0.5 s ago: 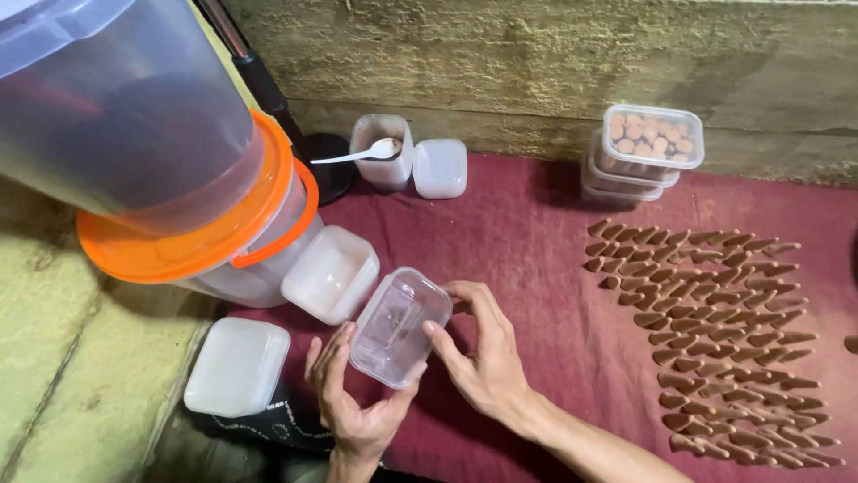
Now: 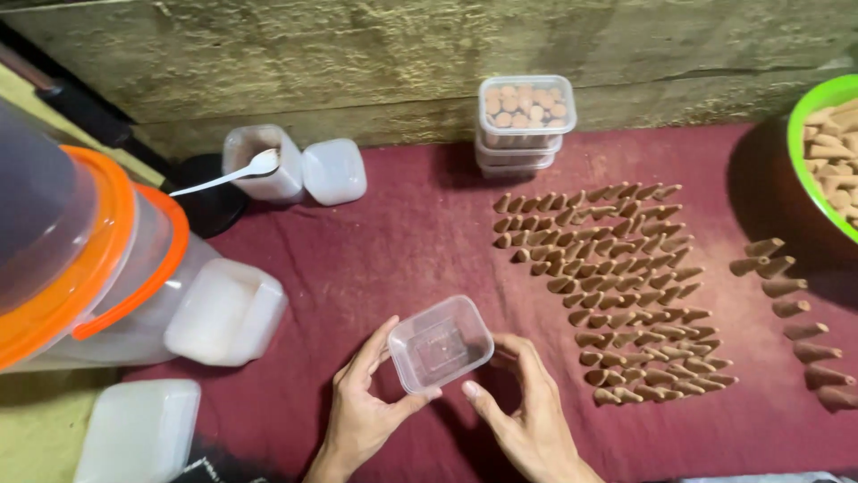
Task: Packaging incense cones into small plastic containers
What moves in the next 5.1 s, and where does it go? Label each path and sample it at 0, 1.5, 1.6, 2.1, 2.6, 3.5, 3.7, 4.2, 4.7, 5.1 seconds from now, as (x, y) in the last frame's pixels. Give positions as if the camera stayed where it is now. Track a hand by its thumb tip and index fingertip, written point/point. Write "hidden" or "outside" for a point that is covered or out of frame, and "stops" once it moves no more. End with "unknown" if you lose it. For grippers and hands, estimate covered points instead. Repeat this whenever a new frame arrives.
clear rectangular plastic container: (440, 343) (465, 349) stops
brown incense cone: (504, 241) (504, 241) (504, 241) (498, 236) (507, 245) (438, 355) (434, 358) (434, 363) (435, 367) (436, 370)
left hand: (438, 393)/(392, 319) (475, 281)/(471, 247) (487, 259)/(486, 236) (493, 242)/(498, 231) (509, 250)/(512, 240) (448, 357)/(427, 345) (440, 348)/(424, 349) (434, 359)/(421, 358) (438, 347)/(420, 337) (460, 289)/(454, 281)
right hand: (467, 384)/(482, 341) (520, 323)/(524, 299) (523, 289)/(523, 267) (503, 264)/(511, 246) (519, 281)/(521, 248) (437, 368)/(443, 351) (437, 375)/(438, 353) (439, 378)/(433, 361) (446, 375)/(443, 355) (495, 307)/(496, 289)

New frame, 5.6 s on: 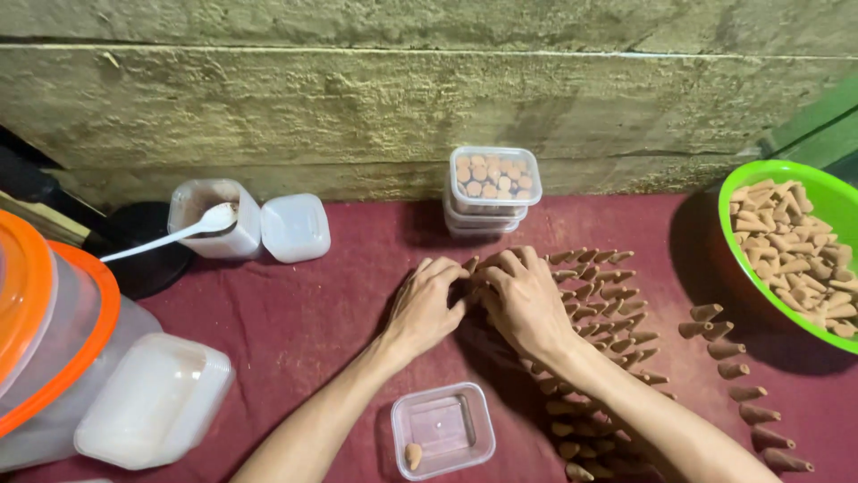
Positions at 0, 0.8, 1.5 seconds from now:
brown incense cone: (461, 309) (442, 356) hidden
left hand: (460, 303)/(468, 277) (442, 367)/(443, 349) (401, 439)/(408, 411)
right hand: (485, 297)/(485, 280) (457, 369)/(455, 356) (421, 437)/(403, 424)

